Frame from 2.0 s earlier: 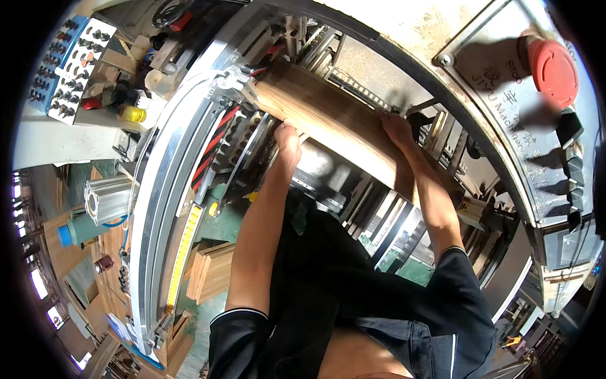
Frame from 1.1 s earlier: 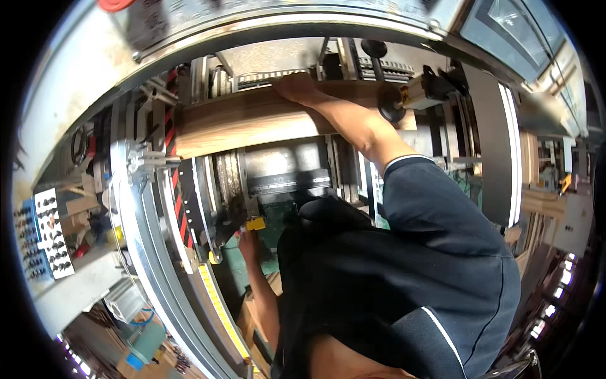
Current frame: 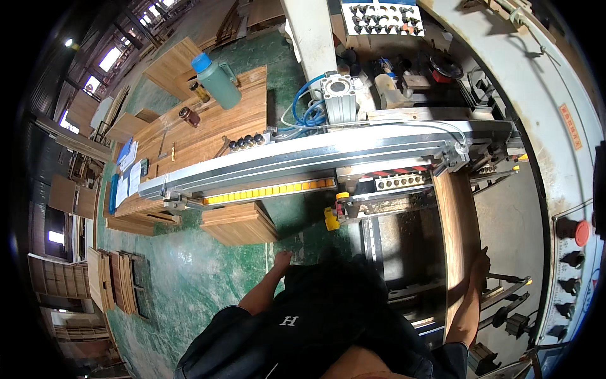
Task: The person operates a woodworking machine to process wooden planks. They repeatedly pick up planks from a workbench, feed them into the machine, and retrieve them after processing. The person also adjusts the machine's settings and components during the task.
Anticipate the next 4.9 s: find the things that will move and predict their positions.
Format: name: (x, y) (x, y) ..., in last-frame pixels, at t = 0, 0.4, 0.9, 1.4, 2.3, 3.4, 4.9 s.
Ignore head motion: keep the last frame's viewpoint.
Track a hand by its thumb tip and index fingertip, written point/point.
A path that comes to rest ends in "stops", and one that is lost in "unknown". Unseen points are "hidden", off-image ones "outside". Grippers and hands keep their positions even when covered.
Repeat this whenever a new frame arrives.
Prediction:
long wooden plank: (461, 251) (461, 252) (461, 251) (461, 251) (456, 247) (393, 331) (447, 269)
left hand: (292, 255)/(289, 256) (293, 253)/(290, 256) (293, 256)/(290, 257) (294, 255)/(290, 258) (306, 243)/(305, 247) (340, 309)/(336, 310) (441, 211)/(442, 217)
right hand: (485, 247)/(479, 259) (487, 249)/(479, 262) (486, 248)/(480, 260) (486, 249)/(480, 261) (475, 209)/(469, 225) (323, 364)/(323, 375) (447, 373)/(445, 367)

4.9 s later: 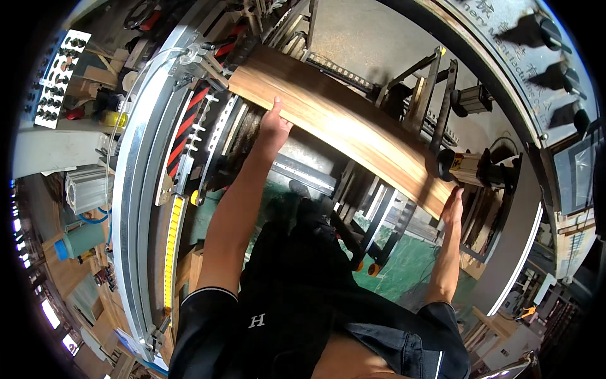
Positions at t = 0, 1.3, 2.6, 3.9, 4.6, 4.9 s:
long wooden plank: (348, 125) (341, 109) (348, 86) (342, 85) stops
left hand: (277, 98)/(287, 98) (270, 87)/(276, 95) (275, 270)/(268, 272) (248, 249)/(251, 251) (252, 254)/(254, 256) (259, 261)/(256, 263)
right hand: (461, 189)/(455, 184) (448, 207)/(443, 216) (361, 121)/(349, 101) stops

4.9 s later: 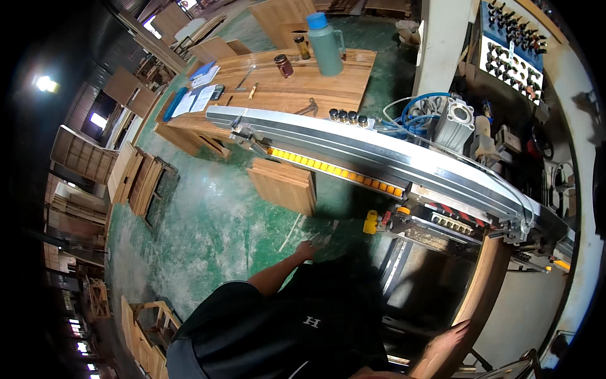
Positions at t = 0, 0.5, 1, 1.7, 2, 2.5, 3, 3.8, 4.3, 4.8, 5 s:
long wooden plank: (475, 308) (475, 312) (433, 282) (180, 290) (158, 317) (166, 355) outside stops
long wooden plank: hidden hidden hidden (159, 365) (159, 365) (159, 365) (159, 365) (165, 365) (162, 364) (167, 336) (169, 323)
left hand: (317, 252)/(313, 247) (294, 273)/(291, 263) (267, 295)/(268, 295) (204, 297)/(211, 295) (169, 319)/(171, 314) (171, 366)/(173, 362) (175, 378)/(177, 373) (171, 355)/(175, 353) (172, 353)/(176, 351) (172, 345)/(175, 341) (172, 327)/(175, 322)
right hand: (454, 332)/(470, 321) (460, 328)/(472, 318) (418, 315)/(427, 307) (208, 269)/(210, 265) (156, 303)/(161, 301) (156, 334)/(159, 329) (166, 367)/(169, 363) (164, 344)/(165, 340) (161, 343)/(164, 342) (168, 308)/(178, 312) (194, 317)/(206, 322)

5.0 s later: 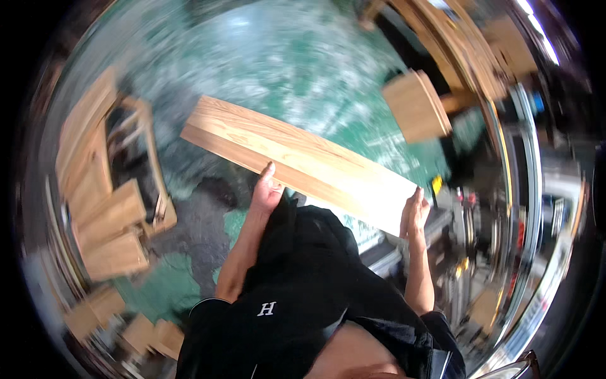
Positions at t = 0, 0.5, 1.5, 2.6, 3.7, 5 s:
long wooden plank: (303, 163) (436, 208) (475, 270) (474, 279) stops
left hand: (271, 167)/(276, 160) (428, 194)/(428, 194) (466, 188)/(466, 188) (467, 184)/(468, 182) (463, 180)/(465, 178) (452, 177)/(450, 174)
right hand: (421, 190)/(410, 199) (452, 246)/(450, 249) (482, 282)/(470, 284) (479, 287)/(468, 290) stops

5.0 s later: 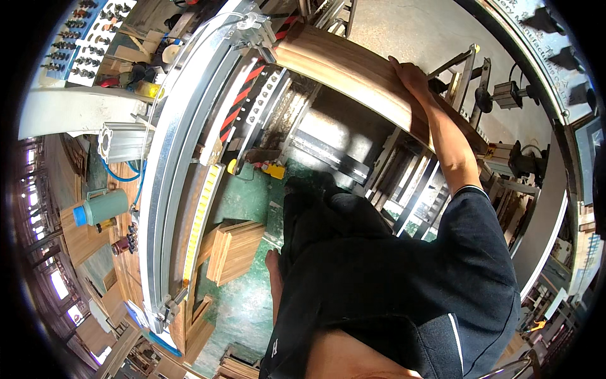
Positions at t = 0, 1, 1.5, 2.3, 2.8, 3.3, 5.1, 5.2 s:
long wooden plank: (381, 87) (379, 85) (382, 85) (383, 86) (377, 107) (393, 157) (376, 104) (377, 104)
left hand: (277, 250)/(276, 254) (279, 254)/(278, 256) (282, 254)/(281, 256) (287, 262)/(285, 264) (262, 255)/(263, 260) (251, 242)/(251, 244) (306, 100)/(308, 103) (308, 95)/(310, 98)
right hand: (390, 59)/(398, 73) (390, 59)/(398, 73) (391, 59)/(400, 74) (388, 60)/(397, 73) (388, 85)/(395, 95) (423, 130)/(418, 141) (403, 132)/(397, 127) (403, 132)/(397, 127)

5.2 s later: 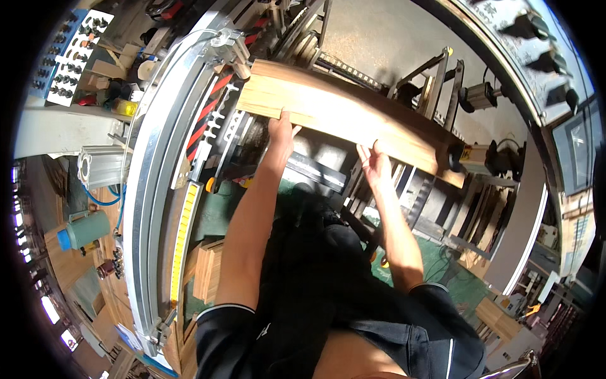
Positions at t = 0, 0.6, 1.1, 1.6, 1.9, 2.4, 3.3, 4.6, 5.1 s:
long wooden plank: (352, 114) (352, 101) (352, 99) (352, 98) (360, 103) (364, 106) (361, 101) (363, 99) (367, 101)
left hand: (284, 109)/(286, 111) (286, 79)/(285, 85) (285, 77)/(284, 84) (283, 78)/(282, 87) (277, 138)/(277, 142) (254, 260)/(250, 260) (261, 264)/(257, 264) (260, 263)/(257, 263) (263, 267)/(263, 271)
right hand: (379, 140)/(373, 135) (370, 130)/(368, 127) (370, 125)/(365, 125) (366, 126)/(358, 128) (361, 122)/(350, 124) (362, 121)/(350, 123) (364, 118)/(349, 122) (366, 119)/(350, 123) (367, 119)/(360, 118)

